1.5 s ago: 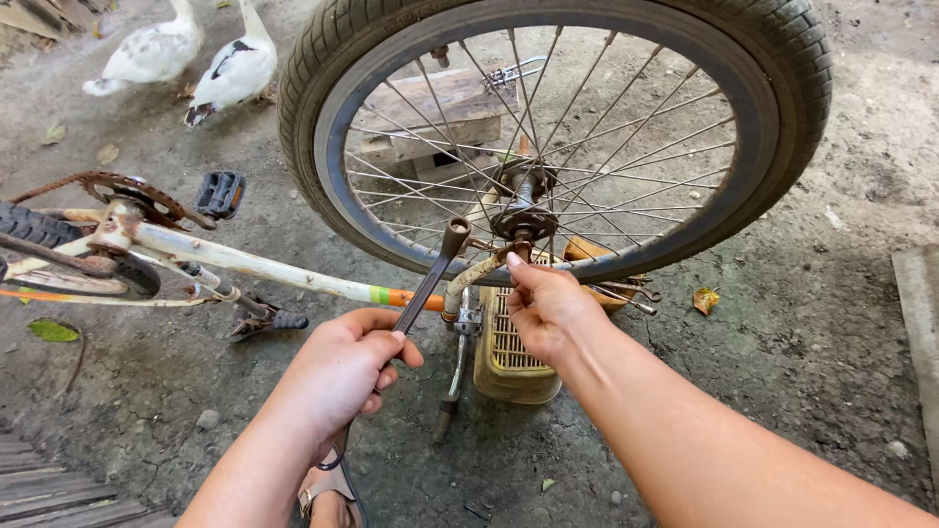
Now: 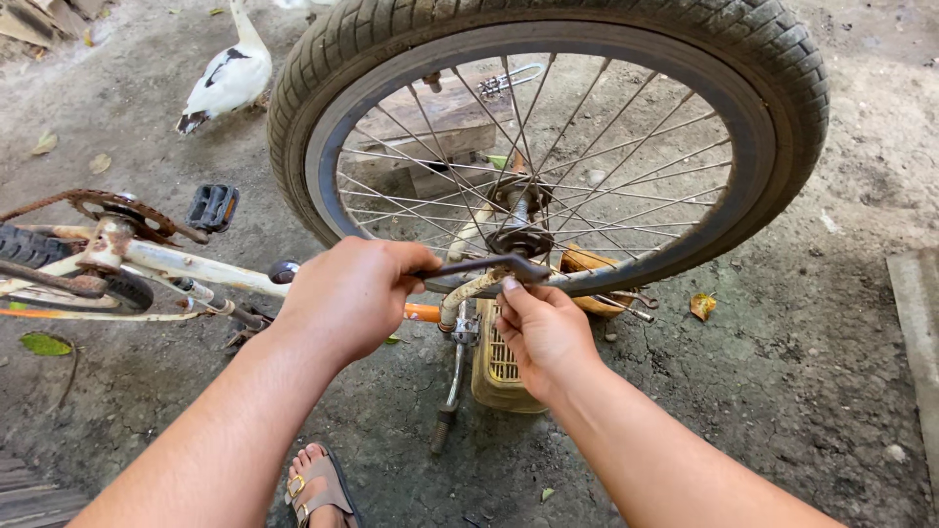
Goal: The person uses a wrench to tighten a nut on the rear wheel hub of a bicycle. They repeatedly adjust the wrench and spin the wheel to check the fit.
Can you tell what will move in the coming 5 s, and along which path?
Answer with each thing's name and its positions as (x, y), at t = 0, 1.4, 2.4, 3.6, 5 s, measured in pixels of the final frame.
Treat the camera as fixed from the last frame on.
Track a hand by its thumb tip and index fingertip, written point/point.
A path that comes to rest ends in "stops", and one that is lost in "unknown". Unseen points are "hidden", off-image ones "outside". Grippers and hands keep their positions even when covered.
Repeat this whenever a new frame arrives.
dark metal socket wrench: (428, 273) (427, 254) (391, 337) (388, 344) (399, 365)
left hand: (417, 283)/(435, 268) (407, 272)/(419, 251) (392, 356)/(392, 330) (390, 366)/(386, 345) (407, 375)/(399, 360)
right hand: (508, 277)/(511, 285) (524, 279)/(507, 289) (518, 271)/(507, 283) (530, 272)/(510, 275) (504, 281)/(509, 291)

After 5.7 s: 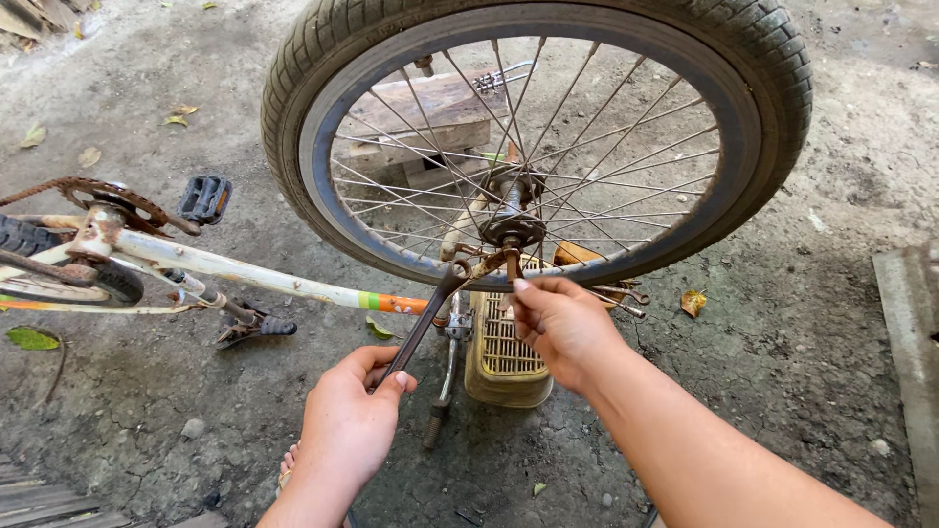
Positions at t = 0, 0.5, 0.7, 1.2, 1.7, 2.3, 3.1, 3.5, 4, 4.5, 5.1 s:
dark metal socket wrench: (403, 353) (406, 352) (404, 353) (419, 354) (425, 378) (434, 312) (432, 329) (450, 343) (456, 337) (432, 310) (422, 340)
left hand: (402, 373)/(400, 359) (406, 364)/(407, 357) (406, 362)/(407, 356) (415, 369)/(419, 360) (421, 386)/(413, 394) (421, 321)/(417, 358) (425, 336)/(418, 364) (443, 353)/(432, 379) (449, 348)/(439, 371) (428, 322)/(417, 355) (411, 343)/(408, 350)
right hand: (521, 282)/(520, 283) (501, 286)/(526, 280) (495, 281)/(533, 295) (503, 287)/(527, 288) (564, 274)/(543, 297) (547, 275)/(525, 284) (505, 289)/(532, 290) (514, 287)/(512, 281) (509, 246)/(504, 261) (522, 269)/(517, 283) (523, 269)/(512, 285)

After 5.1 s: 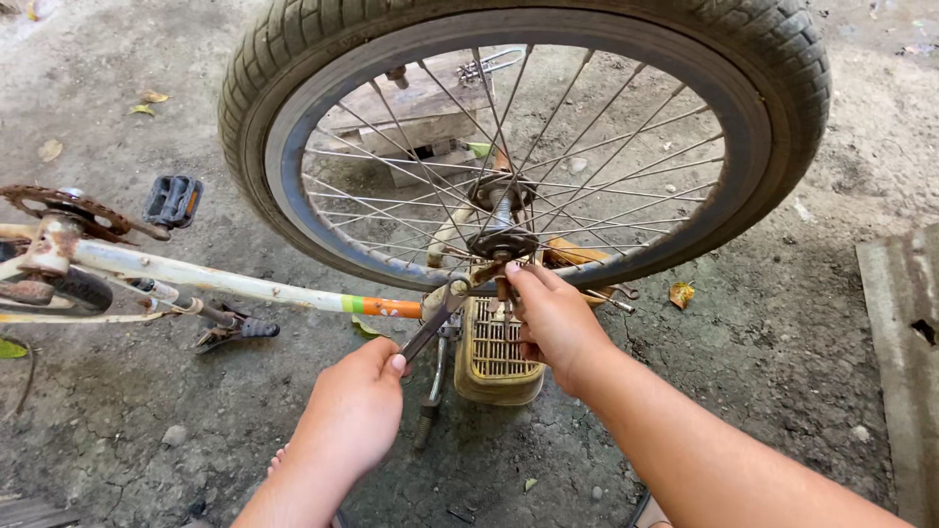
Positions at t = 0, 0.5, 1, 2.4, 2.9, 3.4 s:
dark metal socket wrench: (412, 348) (356, 329) (358, 354) (371, 285) (433, 285) (453, 265)
left hand: (401, 352)/(398, 358) (428, 317)/(411, 331) (439, 351)/(411, 363) (441, 298)/(420, 312) (496, 280)/(468, 292) (515, 274)/(493, 276)
right hand: (516, 271)/(504, 287) (552, 293)/(538, 315) (560, 273)/(535, 284) (561, 269)/(533, 298) (595, 289)/(551, 318) (583, 291)/(544, 319)

